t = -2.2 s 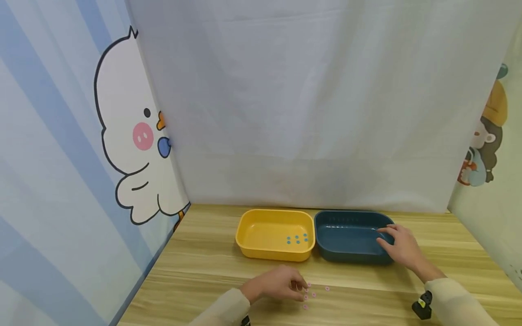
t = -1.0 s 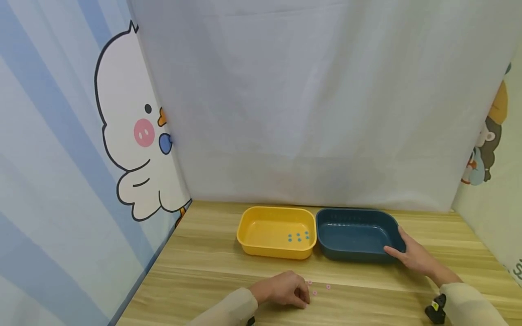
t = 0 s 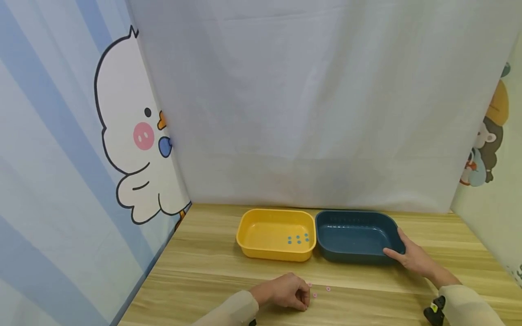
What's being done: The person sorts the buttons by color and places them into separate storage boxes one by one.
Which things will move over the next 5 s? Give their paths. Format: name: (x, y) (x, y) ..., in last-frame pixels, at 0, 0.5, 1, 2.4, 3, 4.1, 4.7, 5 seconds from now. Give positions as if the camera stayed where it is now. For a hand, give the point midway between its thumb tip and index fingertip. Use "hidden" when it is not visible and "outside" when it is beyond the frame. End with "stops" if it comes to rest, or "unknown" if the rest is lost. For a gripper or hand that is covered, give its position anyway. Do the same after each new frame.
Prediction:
small pink button: (308, 307) (313, 297) (318, 267) (328, 231) (327, 232) (324, 242) stops
left hand: (300, 299) (304, 292) (313, 262) (322, 229) (320, 228) (319, 225) (309, 242) (307, 258)

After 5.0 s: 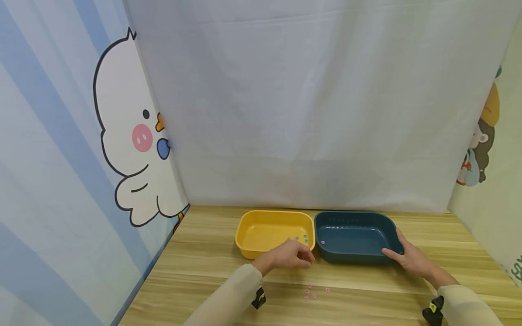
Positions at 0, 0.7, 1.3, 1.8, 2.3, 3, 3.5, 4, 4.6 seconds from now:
small pink button: (310, 287) (310, 287) (309, 287) (308, 288) (306, 288) (307, 278) (319, 266) (326, 249) (332, 242)
left hand: (306, 259) (305, 281) (303, 281) (299, 282) (298, 281) (300, 272) (312, 260) (320, 244) (325, 238)

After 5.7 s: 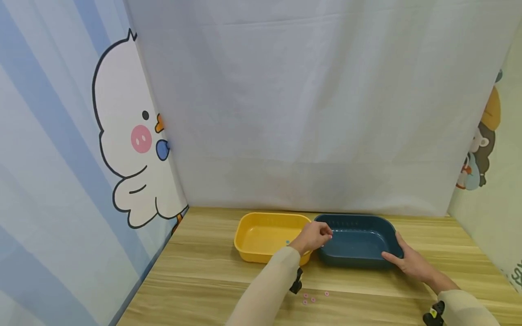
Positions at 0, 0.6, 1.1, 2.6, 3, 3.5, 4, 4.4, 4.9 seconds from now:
small pink button: (331, 236) (327, 251) stops
small pink button: (305, 296) (305, 296) (305, 296) (308, 296) (308, 297) (307, 296) (306, 293) (305, 288) (311, 275)
left hand: (325, 232) (324, 229) (326, 235) (303, 291) (302, 291) (300, 289) (298, 286) (298, 281) (304, 269)

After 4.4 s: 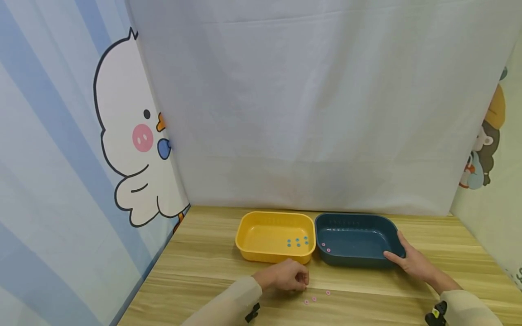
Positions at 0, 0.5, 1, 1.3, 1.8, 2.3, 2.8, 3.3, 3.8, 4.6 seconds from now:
small pink button: (307, 287) (312, 274) (322, 253) (328, 246) (330, 237) (329, 235) (329, 232) (330, 231) (329, 232) hidden
left hand: (299, 280) (306, 268) (314, 250) (321, 243) (323, 234) (322, 232) (322, 229) (323, 227) (322, 227) (322, 242)

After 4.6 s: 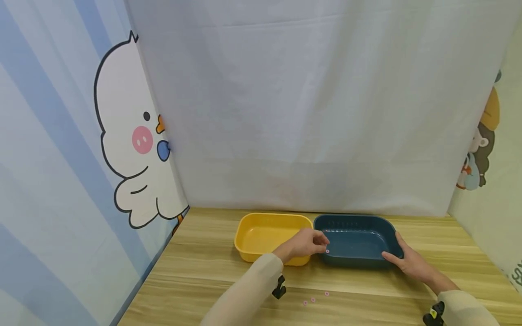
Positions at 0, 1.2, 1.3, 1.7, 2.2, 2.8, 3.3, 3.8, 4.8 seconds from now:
small pink button: (305, 302) (307, 303) (307, 303) (307, 303) (307, 303) (303, 292) (309, 278) (323, 263) (338, 242)
left hand: (321, 243) (303, 295) (302, 295) (302, 295) (302, 295) (297, 284) (303, 272) (316, 258) (331, 238)

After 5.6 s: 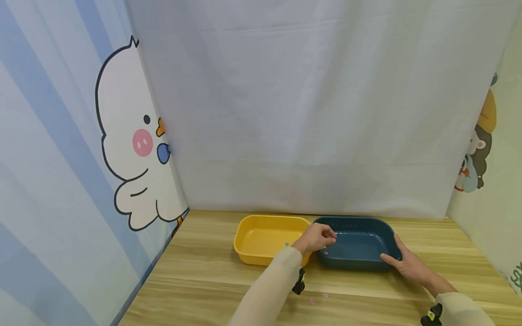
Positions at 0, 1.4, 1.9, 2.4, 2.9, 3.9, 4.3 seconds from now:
small pink button: (335, 240) (334, 255) stops
left hand: (328, 236) (324, 257) (313, 281) (311, 293) (309, 294) (304, 295) (305, 285)

